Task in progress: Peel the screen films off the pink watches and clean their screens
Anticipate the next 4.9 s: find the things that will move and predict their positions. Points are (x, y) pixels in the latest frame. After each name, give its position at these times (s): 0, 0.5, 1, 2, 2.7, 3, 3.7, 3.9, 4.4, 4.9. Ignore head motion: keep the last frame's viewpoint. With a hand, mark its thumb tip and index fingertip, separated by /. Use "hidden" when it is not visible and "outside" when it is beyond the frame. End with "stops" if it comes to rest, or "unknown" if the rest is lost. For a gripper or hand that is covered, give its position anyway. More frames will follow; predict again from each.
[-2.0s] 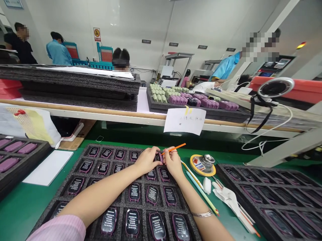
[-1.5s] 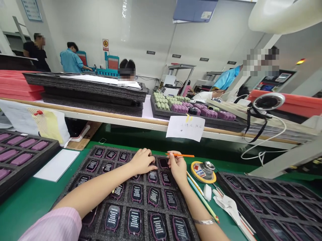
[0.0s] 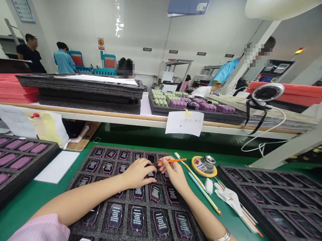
orange plastic pry stick: (171, 161) (172, 165) (170, 166) (193, 161) (184, 164) (185, 162) (190, 161) (203, 174) (193, 177) (191, 179)
pink smartwatch body: (151, 175) (149, 173) (150, 171) hidden hidden hidden (153, 165) stops
pink smartwatch body: (167, 175) (167, 175) (167, 175) (167, 175) (167, 174) (166, 172) (168, 168) stops
pink smartwatch body: (172, 195) (172, 195) (172, 195) (172, 195) (172, 195) (172, 195) (172, 195) (170, 186) (173, 187) (170, 186)
left hand: (155, 180)/(156, 173) (154, 181)/(154, 172) (155, 183)/(153, 165) (176, 187)/(174, 177) (172, 184)/(169, 167) (171, 181)/(169, 164) (180, 200)/(177, 190) (175, 196)/(177, 187) (177, 196)/(175, 187) (176, 199)/(172, 176)
right hand: (163, 157)/(160, 161) (163, 162)/(163, 164) (160, 165)/(160, 168) (186, 158)/(182, 161) (177, 162)/(174, 166) (176, 161)/(174, 166) (186, 156)/(182, 160) (192, 168)/(187, 170) (183, 174)/(181, 178) (180, 176)/(179, 181)

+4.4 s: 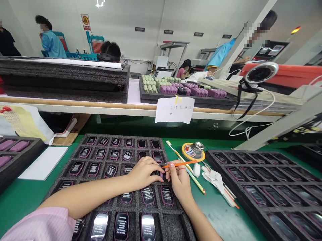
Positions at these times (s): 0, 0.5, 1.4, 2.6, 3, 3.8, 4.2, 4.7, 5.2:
orange plastic pry stick: (180, 164) (178, 167) (161, 162) (164, 174) (167, 181) (198, 181) (195, 187) (188, 186) (188, 189)
left hand: (165, 183)/(164, 174) (165, 185)/(161, 164) (146, 181)/(146, 167) unknown
right hand: (171, 163)/(170, 165) (168, 164)/(168, 169) (151, 162)/(152, 165) (156, 172)/(158, 175) (155, 179)/(156, 184) (184, 172)/(182, 176) (185, 180)/(180, 186) (176, 182)/(173, 189) (174, 184)/(173, 191)

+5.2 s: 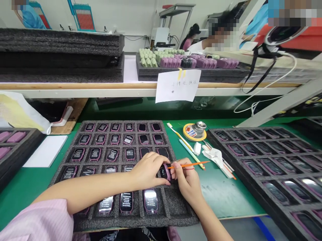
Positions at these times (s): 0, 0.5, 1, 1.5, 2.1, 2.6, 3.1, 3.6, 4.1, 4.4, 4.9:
orange plastic pry stick: (189, 165) (189, 165) (187, 194) (175, 197) (181, 193) (165, 176) (153, 175) (156, 170) (148, 147) (147, 148) (147, 150)
pink smartwatch body: (165, 172) (168, 175) (166, 158) stops
pink smartwatch body: (150, 201) (150, 201) (147, 202) (145, 201) (147, 183) stops
pink smartwatch body: (126, 202) (126, 202) (126, 202) (126, 202) (126, 202) (129, 185) (129, 188) (130, 184) stops
pink smartwatch body: (129, 169) (129, 169) (129, 169) (129, 169) (129, 169) (129, 169) (129, 169) (129, 169) (123, 166) (124, 163) (125, 161)
left hand: (170, 188)/(168, 165) (174, 201)/(168, 180) (149, 215)/(152, 203) (149, 213)/(152, 205) (124, 235)/(133, 195) (135, 204)/(138, 184) (135, 197)/(135, 183) (140, 174)/(140, 162) (133, 170)/(134, 162) (134, 169)/(133, 161) (134, 172)/(133, 152)
right hand: (174, 162)/(174, 169) (177, 161)/(176, 168) (173, 186)/(171, 198) (159, 193)/(158, 201) (166, 185)/(162, 191) (149, 173)/(149, 177) (139, 175)/(139, 180) (145, 169)/(144, 174) (135, 148)/(139, 152) (136, 149)/(139, 153) (135, 151)/(137, 155)

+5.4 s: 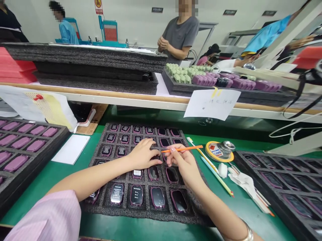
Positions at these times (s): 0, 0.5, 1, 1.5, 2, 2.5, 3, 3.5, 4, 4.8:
orange plastic pry stick: (182, 149) (168, 144) (167, 144) (168, 143) (166, 128) (162, 131) (157, 128) (159, 130) (163, 129) (163, 122)
left hand: (160, 163)/(158, 155) (154, 162)/(153, 156) (154, 163)/(153, 148) (154, 144)/(156, 145) (152, 145)/(152, 139) (150, 145)/(150, 133) (149, 139)/(148, 133) (149, 139)/(150, 134) (151, 130)/(152, 130) (150, 131)/(149, 128)
right hand: (170, 146)/(168, 149) (158, 141)/(159, 146) (156, 142)/(158, 148) (159, 140)/(158, 144) (156, 127)/(155, 128) (152, 130)/(151, 130) (150, 127)/(150, 128) (150, 126)/(149, 127) (154, 124)/(152, 125) (153, 119)/(153, 120)

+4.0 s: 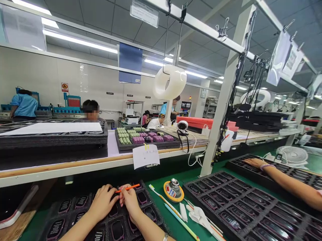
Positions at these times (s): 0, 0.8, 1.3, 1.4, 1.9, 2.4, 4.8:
orange plastic pry stick: (128, 188) (127, 180) (123, 183) (123, 183) (121, 178) (119, 179) (117, 184)
pink smartwatch body: hidden (109, 194) (108, 193) (107, 192) (111, 187) (111, 188) (111, 190)
left hand: (115, 195)/(117, 193) (114, 196)/(113, 192) (114, 193)/(112, 186) (114, 193)/(112, 186) (115, 188)/(111, 182) (114, 189)/(111, 183) unknown
right hand: (118, 185)/(116, 187) (117, 179)/(117, 180) (114, 183)/(115, 183) (113, 183)/(114, 183) (112, 179)/(113, 181) (112, 179)/(112, 183) (113, 184)/(109, 183)

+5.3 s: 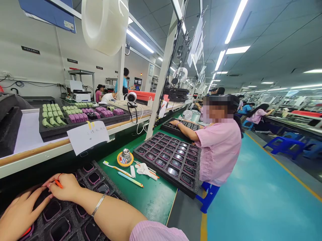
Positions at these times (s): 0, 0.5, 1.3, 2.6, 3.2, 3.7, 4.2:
orange plastic pry stick: (58, 183) (59, 184) (83, 134) (49, 194) (49, 194) (50, 194) (50, 192)
right hand: (49, 187)/(41, 188) (49, 187)/(41, 189) (44, 121)/(33, 124) (38, 196)/(29, 194) (38, 196)/(29, 195) (39, 196)/(31, 194) (39, 195)/(40, 186)

